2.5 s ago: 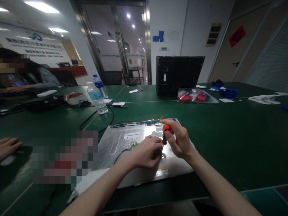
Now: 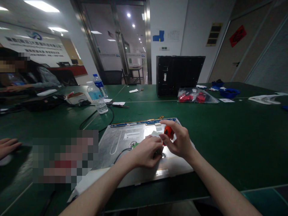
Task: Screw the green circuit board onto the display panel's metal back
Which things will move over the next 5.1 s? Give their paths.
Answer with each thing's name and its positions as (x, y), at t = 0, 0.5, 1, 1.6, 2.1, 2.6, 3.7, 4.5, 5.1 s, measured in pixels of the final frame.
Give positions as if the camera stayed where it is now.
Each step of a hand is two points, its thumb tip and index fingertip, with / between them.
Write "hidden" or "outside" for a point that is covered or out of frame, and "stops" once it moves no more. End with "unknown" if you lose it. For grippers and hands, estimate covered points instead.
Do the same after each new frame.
orange and black screwdriver: (167, 133) (164, 132) (163, 130) stops
left hand: (158, 157)/(158, 156) (157, 157)/(158, 156) (157, 157)/(158, 156) (157, 157)/(158, 156) (159, 151)/(163, 153) (161, 151)/(161, 153) stops

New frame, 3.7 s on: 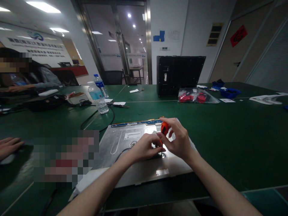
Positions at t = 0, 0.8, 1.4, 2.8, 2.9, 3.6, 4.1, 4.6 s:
left hand: (163, 149)/(161, 151) (163, 150)/(161, 151) (163, 150)/(161, 151) (161, 152)/(162, 152) (162, 152)/(161, 152) (160, 155)/(161, 156) (158, 157)/(160, 157) (158, 157)/(160, 157)
right hand: (159, 133)/(159, 121) (159, 133)/(159, 120) (159, 135)/(158, 121) (160, 135)/(159, 120) (159, 136)/(159, 120) (161, 135)/(159, 121) (163, 132)/(163, 116) (161, 133)/(160, 118)

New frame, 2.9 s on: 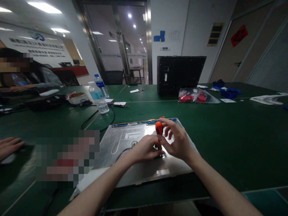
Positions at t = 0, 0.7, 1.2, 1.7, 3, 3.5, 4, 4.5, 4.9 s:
orange and black screwdriver: (159, 131) (164, 130) (167, 130) (165, 130) (164, 131) (168, 131) (177, 132) (180, 154) (184, 157)
green circuit board: hidden (136, 145) (136, 145) (136, 146) (136, 146) (136, 146) (146, 151) stops
left hand: (162, 152)/(161, 152) (160, 155)/(162, 156) (158, 157)/(160, 157) (158, 157)/(160, 157) (158, 156)/(160, 156) (158, 158)/(161, 157) (140, 132)/(140, 132) (109, 170)/(114, 156) (109, 175)/(116, 157)
right hand: (160, 136)/(159, 121) (161, 135)/(160, 121) (164, 132)/(163, 116) (162, 133)/(160, 118) (161, 134)/(159, 122) (164, 132)/(164, 120) (176, 132)/(171, 128) (179, 154)/(174, 149) (183, 158)/(175, 152)

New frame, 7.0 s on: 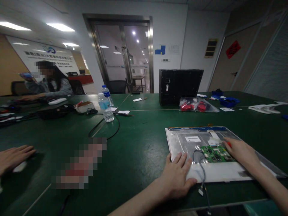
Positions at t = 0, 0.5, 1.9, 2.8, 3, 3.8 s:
orange and black screwdriver: (229, 145) (246, 158) (223, 141) (241, 151) (244, 153) (213, 142)
metal-backed display panel: (212, 153) (217, 151) (228, 148) (227, 147) (227, 147) (234, 146)
green circuit board: (217, 154) (217, 154) (226, 149) (229, 146) (230, 147) (243, 146)
left hand: (199, 180)/(192, 159) (204, 178)/(197, 158) (212, 183)/(206, 156) (216, 180)/(196, 153) (217, 179)/(197, 154) (221, 181)/(204, 153)
right hand: (225, 141)/(223, 142) (236, 156)/(235, 158) (217, 140)/(217, 143) (230, 151)/(231, 153) (234, 152)/(232, 155) (206, 142)/(207, 142)

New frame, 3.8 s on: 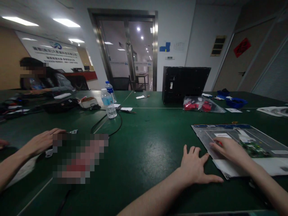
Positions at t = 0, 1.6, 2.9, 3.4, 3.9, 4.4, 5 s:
orange and black screwdriver: (219, 143) hidden (215, 169) (213, 176) (202, 173) (190, 154) (189, 156)
metal-backed display panel: (243, 149) hidden (195, 164) (173, 167) (165, 170) stops
left hand: (228, 185)/(209, 155) (211, 170)/(206, 161) (164, 155)/(163, 144) (138, 152)/(143, 144) (134, 152)/(136, 151) (136, 167)/(142, 158) (147, 158)/(149, 157)

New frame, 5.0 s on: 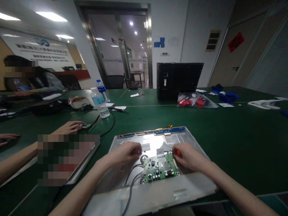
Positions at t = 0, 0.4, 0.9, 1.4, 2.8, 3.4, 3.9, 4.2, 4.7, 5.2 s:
orange and black screwdriver: (178, 153) (178, 149) (146, 143) hidden hidden hidden (199, 166) (225, 165) (208, 174) (203, 163)
green circuit board: (160, 167) (160, 167) (160, 167) (160, 168) (157, 157) (159, 168) (158, 167) (158, 165) stops
left hand: (137, 157)/(139, 156) (143, 152)/(144, 153) (138, 148)/(140, 149) (142, 155)/(143, 152) (144, 163)/(146, 160) (144, 169)/(146, 159) (144, 169)/(144, 160) (146, 157)/(144, 154) (142, 151)/(144, 142) (144, 147)/(145, 140)
right hand: (176, 155)/(173, 156) (177, 153)/(175, 154) (145, 150)/(142, 148) (174, 152)/(167, 150) (175, 154)/(171, 153) (182, 167)/(172, 161) (187, 164)/(177, 157) (216, 140)/(200, 133) (200, 151)/(196, 158) (197, 143)/(194, 150)

